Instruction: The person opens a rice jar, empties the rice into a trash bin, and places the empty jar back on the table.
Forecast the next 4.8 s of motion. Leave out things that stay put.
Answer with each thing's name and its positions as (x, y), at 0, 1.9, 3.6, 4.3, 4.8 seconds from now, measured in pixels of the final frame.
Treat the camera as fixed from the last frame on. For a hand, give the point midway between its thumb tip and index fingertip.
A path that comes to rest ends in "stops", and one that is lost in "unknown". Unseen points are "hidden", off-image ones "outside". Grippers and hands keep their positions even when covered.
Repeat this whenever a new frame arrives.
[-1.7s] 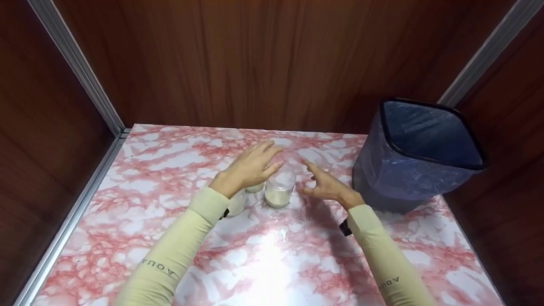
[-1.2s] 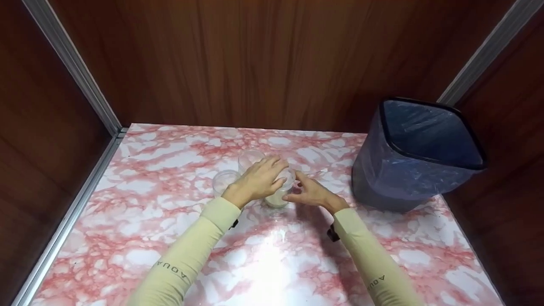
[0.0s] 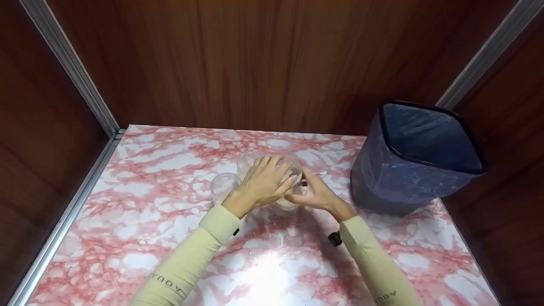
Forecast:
clear plastic rice jar: (289, 188) (325, 215) (315, 209) (314, 218) (314, 226)
clear round jar lid: (287, 173) (322, 203) (314, 184) (323, 202) (313, 204)
left hand: (298, 169) (354, 213) (340, 182) (345, 204) (338, 201)
right hand: (292, 182) (328, 209) (311, 192) unknown

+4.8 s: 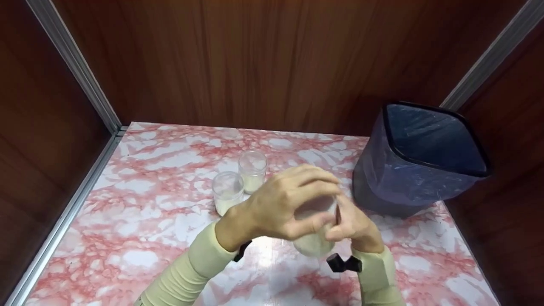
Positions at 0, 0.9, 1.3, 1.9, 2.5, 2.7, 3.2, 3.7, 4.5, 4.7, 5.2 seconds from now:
clear plastic rice jar: (315, 226) (304, 191) (339, 171) (433, 145) (472, 133) (477, 133) (483, 137) (481, 137) (481, 139) stops
clear round jar lid: (314, 204) (297, 176) (272, 173) (220, 183) (195, 188) (186, 193) (183, 202) (180, 212) (180, 217) (180, 219) hidden
left hand: (340, 201) (312, 164) (291, 164) (237, 170) (209, 178) (203, 183) (199, 196) (196, 204) (195, 212) stops
right hand: (317, 212) (305, 183) (343, 166) (432, 133) (472, 119) (477, 121) (484, 128) (489, 134) (490, 138) stops

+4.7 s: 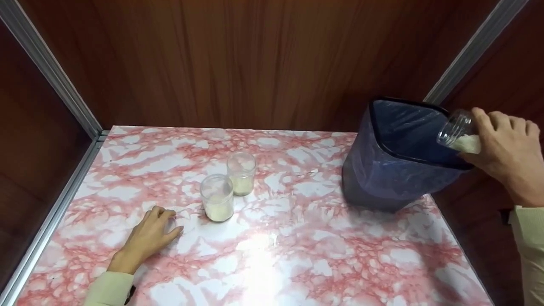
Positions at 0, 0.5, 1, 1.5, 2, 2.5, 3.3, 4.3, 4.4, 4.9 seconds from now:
clear plastic rice jar: (464, 133) (463, 135) (465, 135) (465, 133) (464, 134) (464, 133) (458, 132) (451, 130) stops
right hand: (473, 132) (471, 133) (473, 133) (473, 131) (472, 132) (469, 132) (464, 129) (459, 127) stops

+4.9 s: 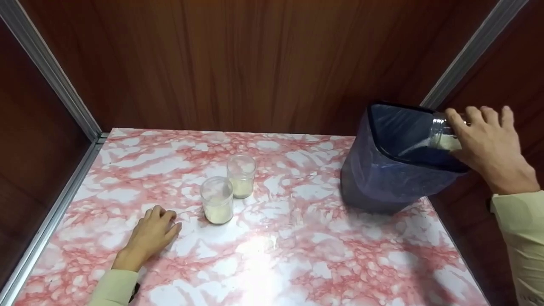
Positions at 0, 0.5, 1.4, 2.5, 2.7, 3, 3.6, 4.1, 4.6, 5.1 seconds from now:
clear plastic rice jar: (446, 132) (447, 131) (442, 132) (435, 130) (437, 130) (438, 132) (436, 138) (446, 136) (443, 149) (445, 161)
right hand: (454, 129) (456, 129) (453, 122) (418, 134) (420, 133) (423, 136) (443, 128) (458, 136) (451, 146) (450, 158)

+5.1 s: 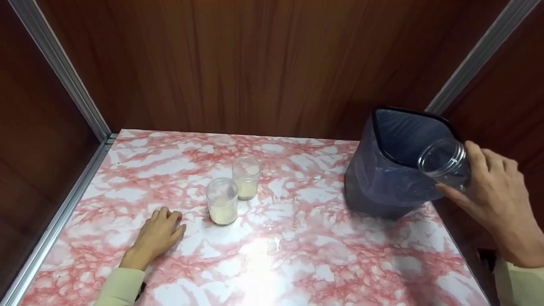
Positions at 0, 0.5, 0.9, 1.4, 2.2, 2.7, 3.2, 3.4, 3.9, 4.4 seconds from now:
clear plastic rice jar: (448, 165) (433, 191) (412, 212) (383, 227) (372, 231) stops
left hand: (188, 219) (188, 219) (188, 219) (188, 218) (198, 196) (214, 189) (232, 189) (237, 191) (241, 190) (241, 189)
right hand: (453, 163) (433, 188) (415, 203) (389, 219) (380, 229) (397, 230) (397, 212) (393, 207) (369, 195) (332, 198)

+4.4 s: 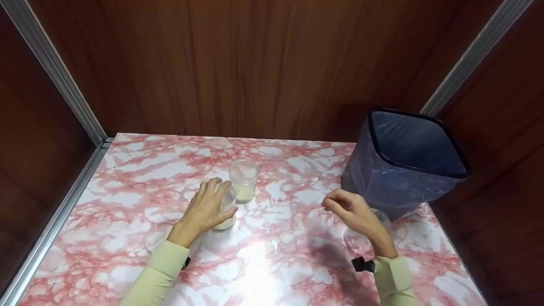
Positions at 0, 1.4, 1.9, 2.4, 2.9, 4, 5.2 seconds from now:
clear plastic rice jar: (224, 208) (272, 249) (268, 232) (272, 265) (268, 242) (273, 279) (272, 228)
clear round jar lid: (223, 197) (267, 229) (263, 219) (266, 239) (260, 231) (271, 263) (239, 221)
left hand: (239, 193) (286, 228) (283, 211) (285, 242) (282, 223) (299, 259) (268, 207)
right hand: (329, 200) (271, 240) (264, 221) (272, 256) (261, 237) (273, 268) (275, 227)

